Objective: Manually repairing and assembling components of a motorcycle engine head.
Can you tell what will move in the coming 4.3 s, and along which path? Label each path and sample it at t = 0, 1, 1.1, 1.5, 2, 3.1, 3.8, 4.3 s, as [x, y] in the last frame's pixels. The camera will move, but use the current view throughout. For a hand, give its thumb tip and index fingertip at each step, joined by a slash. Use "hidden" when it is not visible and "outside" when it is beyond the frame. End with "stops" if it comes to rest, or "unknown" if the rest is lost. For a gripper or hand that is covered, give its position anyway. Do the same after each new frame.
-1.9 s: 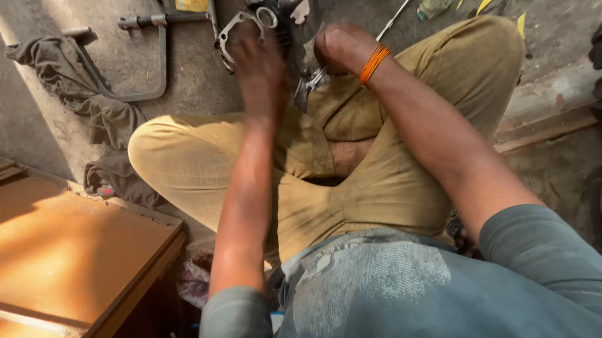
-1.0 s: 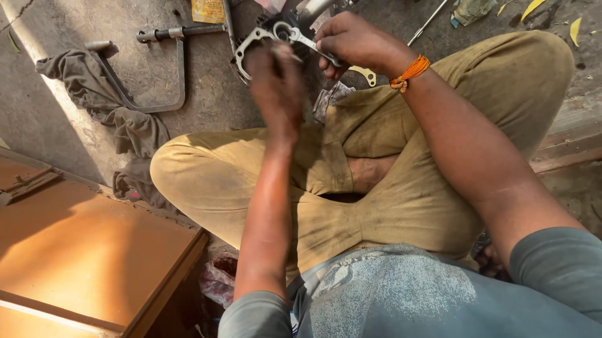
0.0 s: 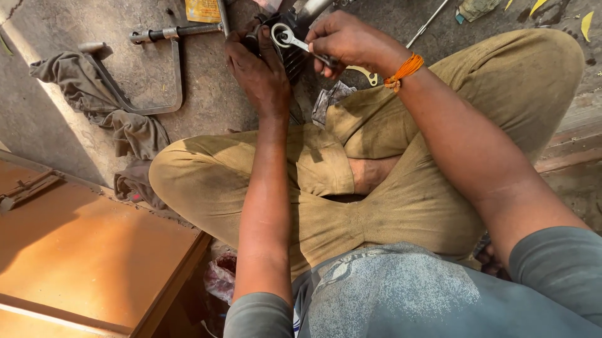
small silver open-ended wrench: [309, 48] [304, 39] [305, 39] [303, 38] [302, 38] [294, 36] stops
left hand: [264, 32]/[253, 34] [279, 38]/[269, 23] [279, 39]/[269, 24] [279, 39]/[273, 26] [282, 41]/[277, 26] [277, 39]/[275, 21] [279, 40]/[274, 24] [281, 42]/[276, 34]
right hand: [311, 46]/[308, 53] [313, 35]/[315, 28] [313, 35]/[313, 31] [313, 33]/[311, 31] [313, 33]/[311, 30] [305, 28]/[313, 36] [308, 32]/[315, 36] [308, 32]/[321, 39]

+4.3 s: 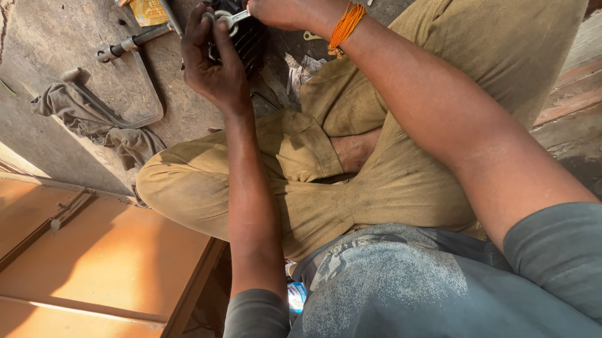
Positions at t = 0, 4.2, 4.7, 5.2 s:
small silver open-ended wrench: [245, 15] hidden hidden [175, 27]
left hand: [220, 29]/[211, 22] [228, 22]/[215, 5] [231, 27]/[217, 9] [187, 55]/[172, 40]

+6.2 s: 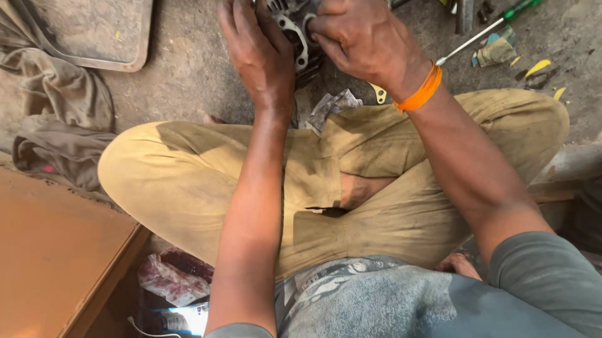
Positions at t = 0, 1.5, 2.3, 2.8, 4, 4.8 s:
left hand: [259, 8]/outside [309, 27]/[320, 21] [304, 28]/outside [313, 37]/[324, 13] [313, 40]/[324, 12] [315, 42]/[317, 14]
right hand: [321, 38]/[319, 31] [342, 45]/[338, 30] [341, 33]/[329, 34] [341, 33]/[330, 40] [333, 39]/[326, 43] [337, 35]/[330, 41]

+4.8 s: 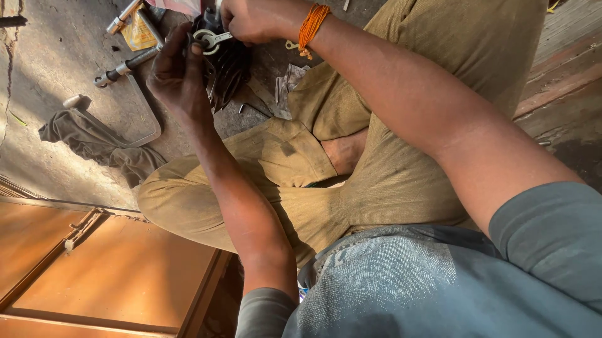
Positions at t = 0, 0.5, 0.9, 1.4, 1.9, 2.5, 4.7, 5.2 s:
right hand: [235, 26]/[240, 35] [238, 28]/[236, 31] [237, 25]/[245, 39] [232, 25]/[245, 41] [229, 26]/[233, 32] [218, 24]/[222, 27] unknown

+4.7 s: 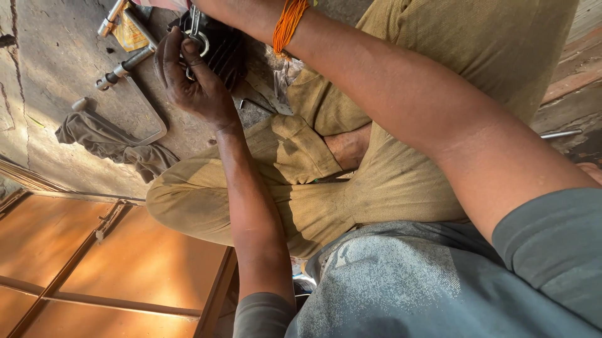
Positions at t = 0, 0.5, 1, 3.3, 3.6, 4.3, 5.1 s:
small silver open-ended wrench: hidden hidden [222, 38] hidden hidden hidden [138, 70]
left hand: [187, 44]/[178, 32] [190, 43]/[177, 29] [190, 48]/[180, 36] [197, 48]/[179, 35] [196, 44]/[179, 34] [186, 37]/[166, 26] [123, 90]/[131, 80]

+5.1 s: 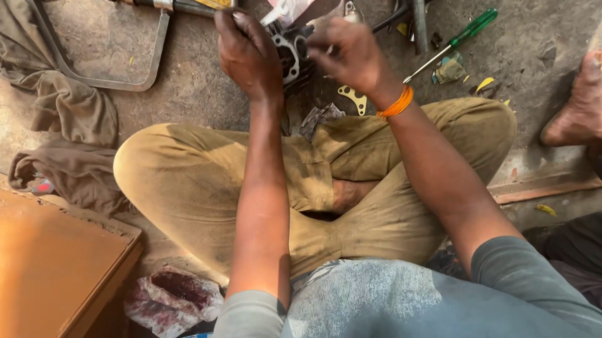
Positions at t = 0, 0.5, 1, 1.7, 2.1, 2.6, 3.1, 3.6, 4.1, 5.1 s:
small silver open-ended wrench: [267, 19] [274, 18] [277, 24] [278, 25] [279, 25] [279, 30] [277, 30] [279, 26] [282, 29] [287, 30]
left hand: [241, 17]/[249, 18] [248, 12]/[250, 15] [251, 12]/[252, 14] [255, 14]/[253, 14] [254, 17]/[256, 18] [254, 19]/[254, 20] [254, 18]/[252, 18] [255, 18]/[254, 18] [258, 19]/[255, 15] [264, 15]/[260, 17]
right hand: [310, 51]/[312, 39] [303, 45]/[301, 32] [303, 46]/[302, 34] [303, 45]/[303, 37] [303, 47]/[303, 39] [303, 50]/[303, 39] [303, 50]/[301, 38] [303, 50]/[302, 40] [306, 55]/[301, 41] [319, 47]/[310, 41]

